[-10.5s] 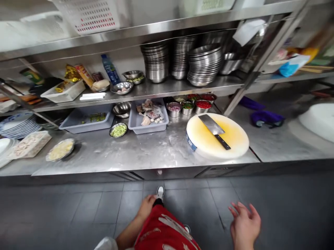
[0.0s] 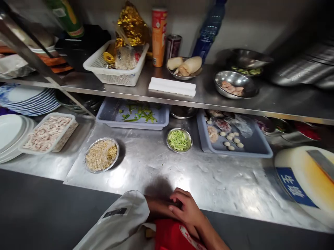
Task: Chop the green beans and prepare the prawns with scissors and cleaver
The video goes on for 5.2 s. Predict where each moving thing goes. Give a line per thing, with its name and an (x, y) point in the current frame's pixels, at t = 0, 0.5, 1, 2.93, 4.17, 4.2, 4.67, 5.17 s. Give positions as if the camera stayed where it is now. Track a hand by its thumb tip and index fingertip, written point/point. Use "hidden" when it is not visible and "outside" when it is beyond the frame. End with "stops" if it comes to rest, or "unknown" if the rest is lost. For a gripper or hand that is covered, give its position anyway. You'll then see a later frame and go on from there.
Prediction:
gray plastic tray of meat and mushrooms: (233, 135) (233, 135) (233, 135) (222, 160) (231, 155) stops
clear bag of white yam slices: hidden hidden hidden (221, 130) (257, 190) (257, 190) (262, 196) (264, 192)
right hand: (168, 206)/(168, 202) (168, 208)/(175, 209) (242, 192)/(244, 203) (276, 181)/(270, 177) (268, 194)/(261, 190) (268, 194)/(261, 190) (271, 198)/(269, 193) (280, 205)/(267, 189)

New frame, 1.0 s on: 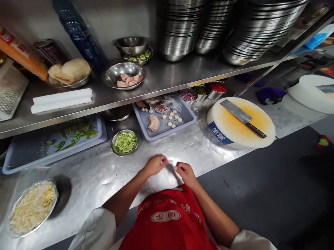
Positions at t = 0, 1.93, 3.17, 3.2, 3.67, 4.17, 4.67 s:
gray plastic tray of meat and mushrooms: (164, 115) (171, 141) (173, 135) stops
clear bag of white yam slices: hidden (161, 116) (184, 159) (184, 159) (186, 163) (181, 162) (182, 166)
left hand: (166, 153)/(168, 155) (158, 118)/(156, 120) (178, 158)/(167, 149) (178, 157)/(168, 151) (174, 154)/(166, 154) unknown
right hand: (173, 167)/(180, 175) (206, 140)/(204, 138) (191, 158)/(190, 157) (191, 159)/(189, 157) (191, 162)/(192, 157) (191, 166)/(187, 156) (195, 177)/(184, 167)

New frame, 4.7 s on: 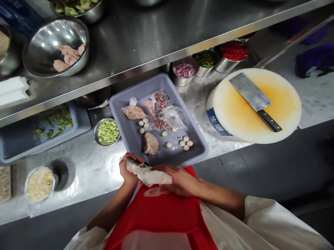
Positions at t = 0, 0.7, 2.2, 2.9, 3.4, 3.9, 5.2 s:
clear bag of white yam slices: (149, 174) (154, 167) (196, 177) (285, 191) outside outside hidden
left hand: (125, 157)/(134, 161) (132, 144)/(140, 149) (199, 203)/(201, 188) outside outside outside outside
right hand: (161, 187)/(151, 174) (166, 178)/(161, 172) (217, 168)/(217, 172) outside outside unknown

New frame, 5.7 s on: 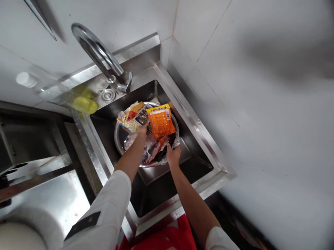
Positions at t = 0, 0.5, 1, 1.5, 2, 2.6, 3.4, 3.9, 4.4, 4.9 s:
plastic tray of prawns: (138, 125) (133, 126) (128, 126) (126, 128) (129, 127) (128, 132) (136, 146) (141, 162) (144, 177) (148, 189)
orange food packet: (161, 122) (161, 122) (161, 122) (156, 121) (161, 121) (176, 112) (165, 118) (167, 119) (162, 122) (162, 122)
right hand: (168, 144)/(173, 142) (169, 141)/(176, 133) (149, 133)/(147, 126) (151, 134)/(158, 119) (163, 124)/(161, 122) (180, 115)/(178, 112) (169, 120)/(168, 119) (173, 120)/(172, 120) (159, 139)/(158, 135) (161, 172)/(153, 177)

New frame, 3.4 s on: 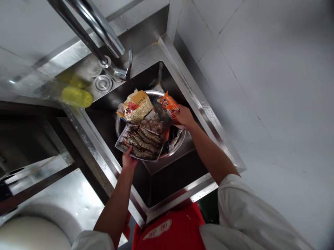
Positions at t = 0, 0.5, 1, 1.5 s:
plastic tray of prawns: (140, 142) (148, 160) (153, 177) (159, 191)
left hand: (133, 146)/(131, 142) (138, 158)/(136, 155) (141, 169)/(140, 165) (150, 167)/(146, 158)
right hand: (176, 111)/(174, 110) (180, 111)/(178, 111) (166, 134)/(164, 129) (169, 168)/(161, 173)

